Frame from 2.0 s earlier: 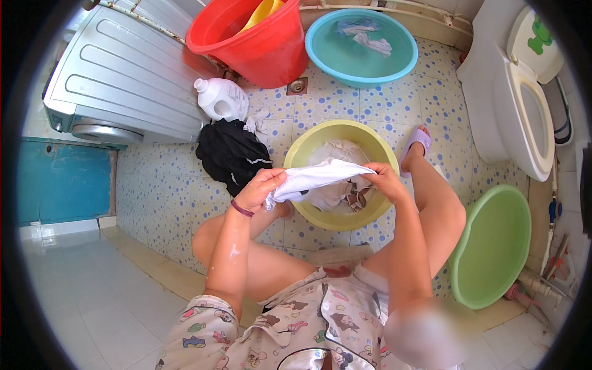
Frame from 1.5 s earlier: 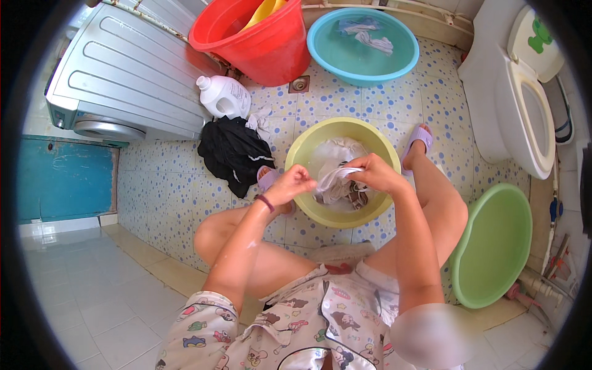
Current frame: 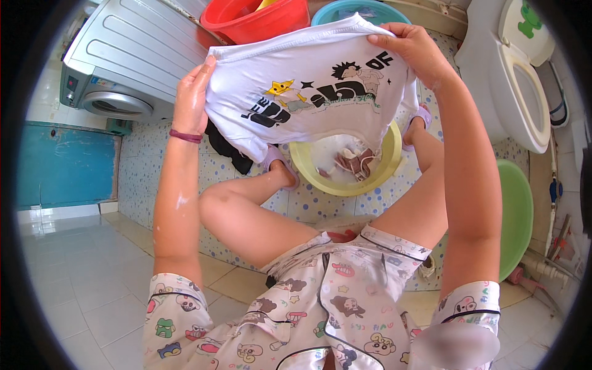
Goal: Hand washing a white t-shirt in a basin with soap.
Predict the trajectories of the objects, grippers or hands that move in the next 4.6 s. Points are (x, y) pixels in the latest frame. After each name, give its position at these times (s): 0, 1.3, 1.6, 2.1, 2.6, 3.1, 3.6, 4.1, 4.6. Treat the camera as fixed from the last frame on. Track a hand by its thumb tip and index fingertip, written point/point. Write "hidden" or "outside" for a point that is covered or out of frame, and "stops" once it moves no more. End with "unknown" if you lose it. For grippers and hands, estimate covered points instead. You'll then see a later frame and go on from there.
white printed t-shirt: (310, 88) (309, 94) (337, 103) (324, 133) (331, 138) (335, 123) (327, 107) (319, 105) (312, 96)
left hand: (212, 60)/(224, 61) (244, 64)/(251, 66) (285, 78)/(315, 84) (312, 116)/(329, 121) (308, 133)/(315, 130) (285, 121)/(285, 119) (266, 83)/(269, 87) (252, 102)/(249, 98) (232, 81)/(236, 80)
right hand: (371, 38)/(370, 38) (353, 52)/(343, 49) (308, 105)/(305, 91) (355, 91)/(353, 86) (330, 106)/(336, 104) (368, 75)/(372, 79) (380, 91)/(380, 88) (380, 69)/(379, 73) (383, 78)/(382, 72)

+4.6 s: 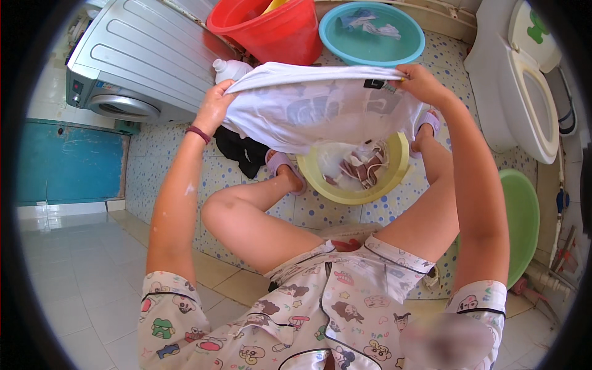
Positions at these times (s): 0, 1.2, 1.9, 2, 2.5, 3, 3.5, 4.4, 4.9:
white printed t-shirt: (319, 106) (329, 95) (307, 116) (308, 114) (318, 122) (321, 127) (325, 135) stops
left hand: (239, 90)/(243, 89) (311, 44)/(329, 32) (351, 94)/(354, 76) (346, 99)/(348, 80) (327, 123)/(331, 102) (337, 129)/(346, 94) (325, 142)/(333, 116) (335, 122)/(336, 111) (336, 116)/(337, 107)
right hand: (392, 88)/(391, 82) (397, 22)/(393, 25) (362, 118)/(343, 126) (369, 118)/(349, 119) (401, 111)/(389, 107) (407, 128)/(391, 124) (404, 133)/(392, 129) (406, 138)/(394, 132) (404, 143)/(393, 137)

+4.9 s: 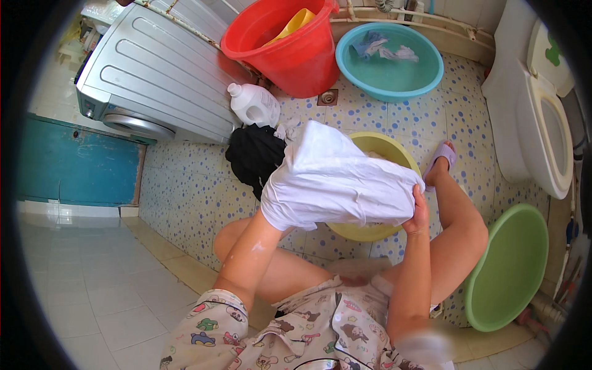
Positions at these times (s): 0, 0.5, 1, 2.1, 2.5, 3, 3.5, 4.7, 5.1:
white printed t-shirt: (338, 182) (338, 180) (321, 178) (355, 200) (363, 192) (351, 199) (355, 204) (354, 209) (349, 197)
left hand: (347, 173)/(349, 163) (350, 175)/(353, 166) (352, 178)/(357, 171) (337, 178)/(354, 178) (341, 165)/(361, 171) (346, 169)/(355, 180) (345, 177)/(355, 185) (347, 185)/(357, 188) (338, 179)/(339, 177)
right hand: (417, 186)/(406, 178) (411, 190)/(403, 181) (384, 171)/(385, 162) (389, 176)/(385, 184) (335, 203)/(345, 211) (355, 169)/(356, 183) (355, 178)/(358, 190) (369, 178)/(373, 194) (380, 191)/(385, 207)

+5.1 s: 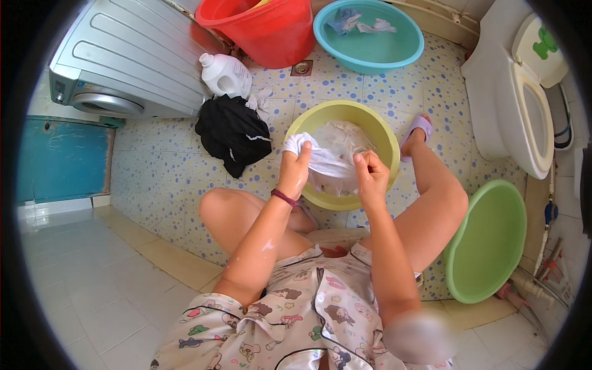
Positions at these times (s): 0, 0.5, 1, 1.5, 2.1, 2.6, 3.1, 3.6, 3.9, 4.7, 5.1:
white printed t-shirt: (326, 161) (328, 162) (331, 161) (340, 168) (335, 153) (328, 150) (329, 150) (331, 160) (334, 159) (328, 166) (327, 166)
pale yellow soap bar: hidden hidden hidden hidden hidden (393, 186) (401, 184) (392, 175) (354, 167) (333, 160) (332, 157)
left hand: (314, 143)/(314, 141) (319, 152)/(318, 135) (283, 136)/(323, 145) (318, 159)/(332, 158) (317, 162)/(319, 153) (303, 150)/(309, 150) (299, 146)/(310, 147) (305, 160)/(319, 157) (315, 153)/(321, 149) (314, 158)/(326, 154) (313, 158)/(325, 155)
right hand: (359, 154)/(364, 172) (353, 158)/(353, 161) (370, 119)/(368, 123) (369, 134)/(367, 138) (398, 189)/(401, 191) (387, 192)/(393, 192) (398, 189)/(405, 190) (385, 176)/(390, 172) (353, 171)/(347, 168) (334, 170)/(339, 151) (337, 168)/(342, 150)

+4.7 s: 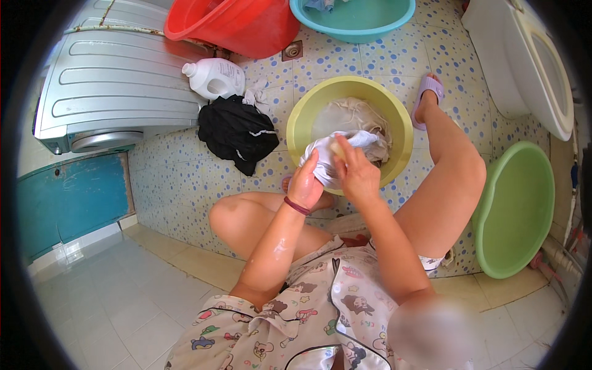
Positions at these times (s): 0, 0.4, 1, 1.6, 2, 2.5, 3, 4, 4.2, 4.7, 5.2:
white printed t-shirt: (333, 155) (332, 156) (318, 156) (307, 152) (301, 148) (317, 148) (325, 153) (326, 154) (328, 156) (331, 158) (337, 158)
pale yellow soap bar: (337, 148) (336, 145) (374, 147) (366, 174) (398, 141) (418, 134) (406, 142) (345, 163) (339, 169) (338, 164) (335, 162)
left hand: (315, 150)/(328, 142) (314, 150)/(328, 143) (294, 150)/(310, 138) (274, 159)/(285, 133) (245, 158)/(253, 131) (264, 163)/(272, 138) (307, 176)/(309, 145) (314, 175)/(319, 153) (316, 174)/(322, 153) stops
right hand: (339, 159)/(340, 138) (343, 156)/(344, 135) (360, 154)/(357, 148) (351, 170)/(347, 165) (380, 141)/(377, 142) (401, 131)/(395, 132) (394, 143)/(397, 140) (345, 173)/(356, 175) (338, 177)/(349, 179) (339, 171)/(351, 174) (335, 169)/(348, 170)

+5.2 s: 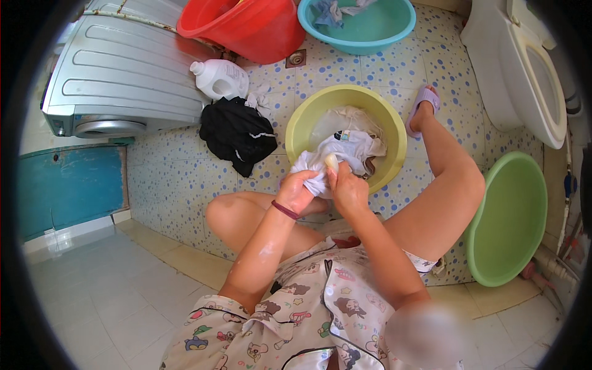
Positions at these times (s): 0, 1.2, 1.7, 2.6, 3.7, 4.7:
white printed t-shirt: (333, 159) (330, 154) (328, 156) (322, 161) (342, 164) (341, 168)
pale yellow soap bar: (331, 163) (395, 116) (388, 111) (393, 113) stops
right hand: (331, 170)/(343, 171) (396, 125)/(402, 119) (391, 122)/(396, 114) (349, 155)/(341, 145) (299, 178)/(310, 184) (323, 145)/(328, 155)

